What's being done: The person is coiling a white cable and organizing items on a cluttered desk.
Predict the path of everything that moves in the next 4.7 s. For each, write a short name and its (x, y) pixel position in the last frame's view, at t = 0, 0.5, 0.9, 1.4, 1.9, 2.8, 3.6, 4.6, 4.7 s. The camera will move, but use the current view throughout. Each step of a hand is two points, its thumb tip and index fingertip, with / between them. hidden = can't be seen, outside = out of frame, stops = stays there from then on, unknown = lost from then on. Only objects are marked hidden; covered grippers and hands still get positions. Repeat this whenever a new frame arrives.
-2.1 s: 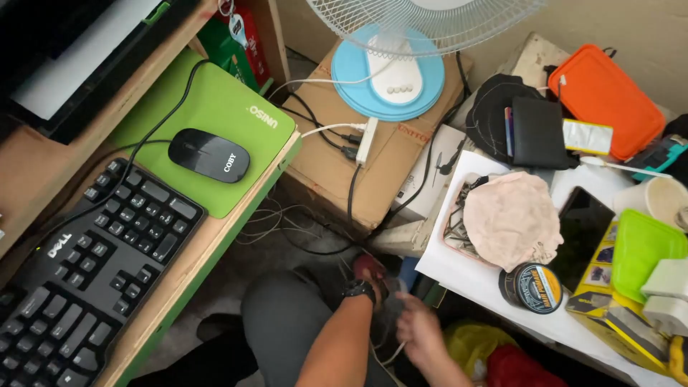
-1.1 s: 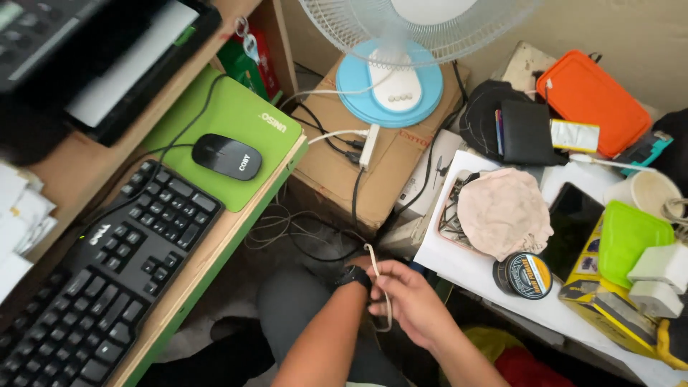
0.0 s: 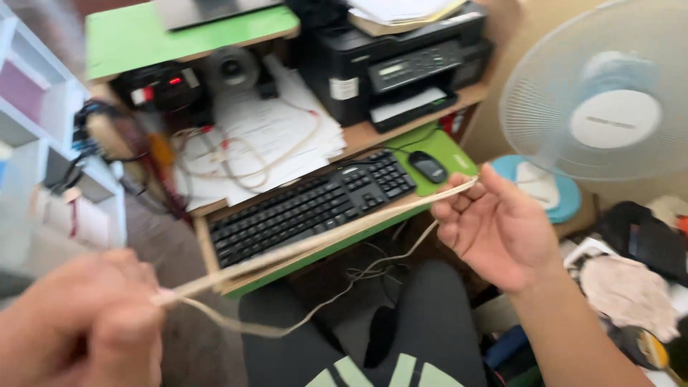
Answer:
white cable: (323, 240) (296, 260) (275, 285) (399, 133) (457, 236) (381, 268) (326, 304) (272, 285) (292, 286)
left hand: (154, 290)/(164, 307) (186, 250)/(189, 265) (92, 312)/(84, 349) (364, 358)/(349, 343) (381, 317)/(387, 328) (347, 317)/(361, 333) (297, 286)/(321, 305) (268, 268)/(293, 253) (296, 277)/(325, 290)
right hand: (483, 171)/(449, 189) (329, 314)/(318, 297) (395, 261)/(398, 271) (426, 139)/(387, 147) (543, 152)/(522, 150) (420, 228)/(414, 227) (368, 290)/(352, 287) (330, 351)/(306, 332) (347, 320)/(317, 311)

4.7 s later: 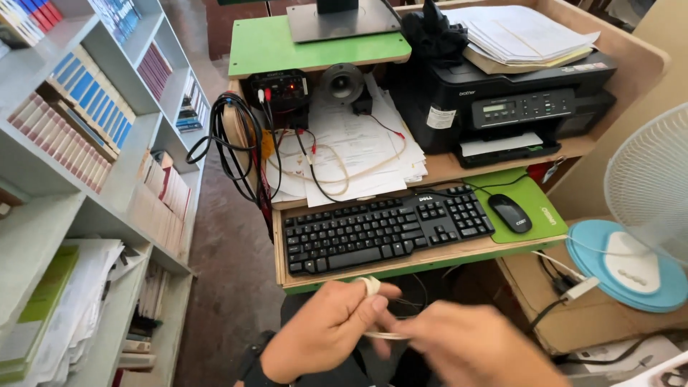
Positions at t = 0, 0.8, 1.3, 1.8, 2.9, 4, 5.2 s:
white cable: (371, 301) (381, 277) (371, 294) (390, 321) (338, 263) (370, 291) (410, 315)
left hand: (379, 294)/(400, 314) (389, 288)/(403, 277) (372, 293)/(392, 334) (381, 313)/(376, 353) (359, 276)/(372, 265) (366, 312)/(395, 317) (409, 345)/(408, 353)
right hand: (419, 351)/(391, 333) (414, 328)/(385, 315) (401, 300)/(402, 300) (405, 309)/(396, 304) (368, 372)/(360, 352) (380, 322)/(370, 311) (436, 332)/(420, 301)

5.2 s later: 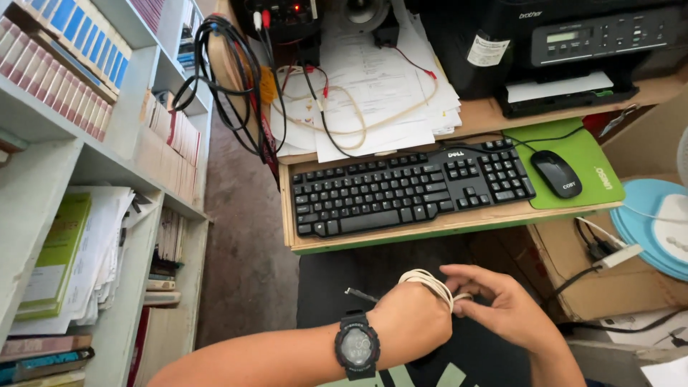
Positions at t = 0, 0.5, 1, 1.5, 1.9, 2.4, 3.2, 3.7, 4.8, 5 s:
white cable: (428, 284) (434, 242) (395, 230) (431, 247) (424, 242) (394, 283) (420, 265) (393, 276) (428, 288) (397, 294)
left hand: (425, 314)/(423, 322) (434, 270)/(422, 269) (408, 244)/(386, 252) (428, 258)/(411, 264) (419, 256)/(410, 265) (375, 312)/(378, 315) (366, 278)/(367, 290) (355, 297)/(359, 308) (386, 280)/(383, 290) (378, 301)/(377, 305)
right hand: (455, 303)/(440, 270) (432, 295)/(426, 293) (447, 275)/(443, 267) (452, 288)/(431, 271) (429, 284)/(442, 268) (450, 285)/(456, 279) (513, 260)/(503, 255) (494, 260)/(484, 244) (497, 270)/(486, 267) (493, 269)/(482, 263)

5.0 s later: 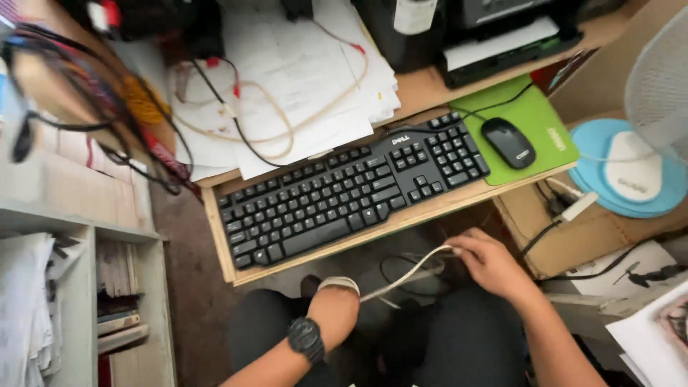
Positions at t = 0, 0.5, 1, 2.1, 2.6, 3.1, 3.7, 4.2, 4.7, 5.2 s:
white cable: (365, 290) (353, 293) (360, 256) (347, 343) (303, 310) (250, 284) (325, 315) (348, 353) (328, 327) (312, 285)
left hand: (348, 299)/(348, 303) (343, 320)/(343, 329) (387, 295)/(361, 297) (346, 361)/outside (327, 323)/(333, 317) (241, 334)/(285, 299) outside/(351, 362) outside (336, 359)/(346, 377) (339, 284)/(332, 313)
right hand: (457, 248)/(445, 242) (438, 258)/(430, 257) (409, 337)/(390, 327) (407, 293)/(396, 290) (375, 385)/(347, 371) (353, 342)/(336, 327) (365, 299)/(346, 295) (368, 306)/(360, 297) (368, 307)/(329, 271) (346, 337)/(341, 334)

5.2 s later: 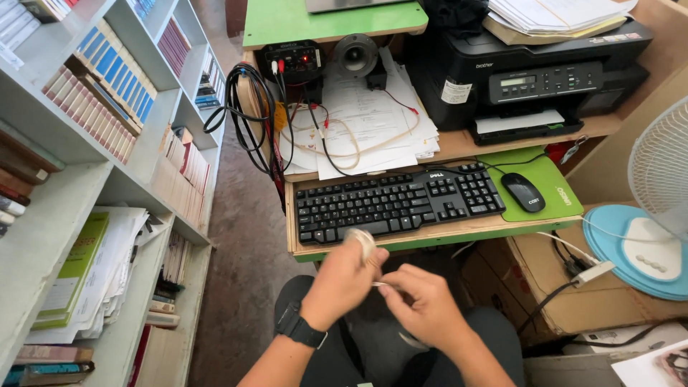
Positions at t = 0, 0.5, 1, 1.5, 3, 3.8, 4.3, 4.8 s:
white cable: (363, 247) (385, 287) (392, 270) (386, 272) (395, 279) (378, 239) (393, 225) (405, 248)
left hand: (383, 249)/(372, 274) (391, 247)/(392, 314) (393, 285)/(392, 239) (378, 269)/(385, 249) (387, 269)/(395, 269) (369, 242)/(372, 227) (384, 219)/(390, 205) (397, 244)/(405, 229)
right hand: (382, 290)/(378, 288) (387, 280)/(379, 256) (391, 256)/(394, 246) (391, 251)/(390, 245) (439, 258)/(399, 268) (386, 333)/(377, 291) (399, 342)/(396, 342) (386, 305)/(381, 312)

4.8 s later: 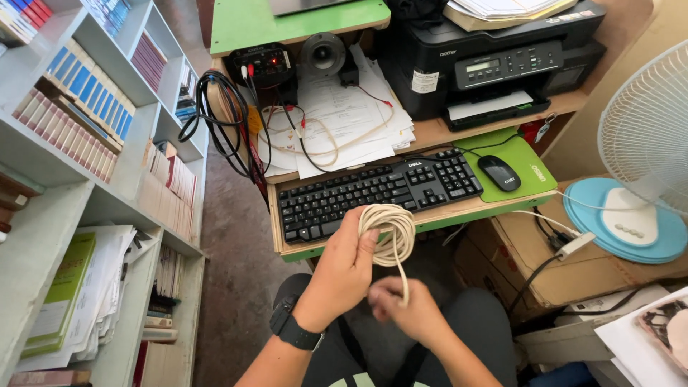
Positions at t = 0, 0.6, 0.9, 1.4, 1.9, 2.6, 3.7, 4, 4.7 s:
white cable: (387, 234) (389, 242) (389, 251) (383, 263) (397, 300) (395, 303) (371, 274) (376, 282) (382, 284)
left hand: (374, 229)/(382, 215) (374, 231)/(388, 228) (377, 241)/(387, 230) (381, 254)/(386, 249) (396, 293)/(399, 292) (390, 294)/(400, 284) (368, 268)/(362, 259) (369, 275)/(366, 263) (376, 282)/(382, 270)
right hand: (375, 293)/(371, 300) (399, 263)/(389, 258) (385, 288)/(382, 259) (394, 256)/(396, 253) (453, 218)/(452, 217) (384, 293)/(382, 285) (390, 292)/(384, 284) (399, 286)/(384, 280) (396, 282)/(400, 272)

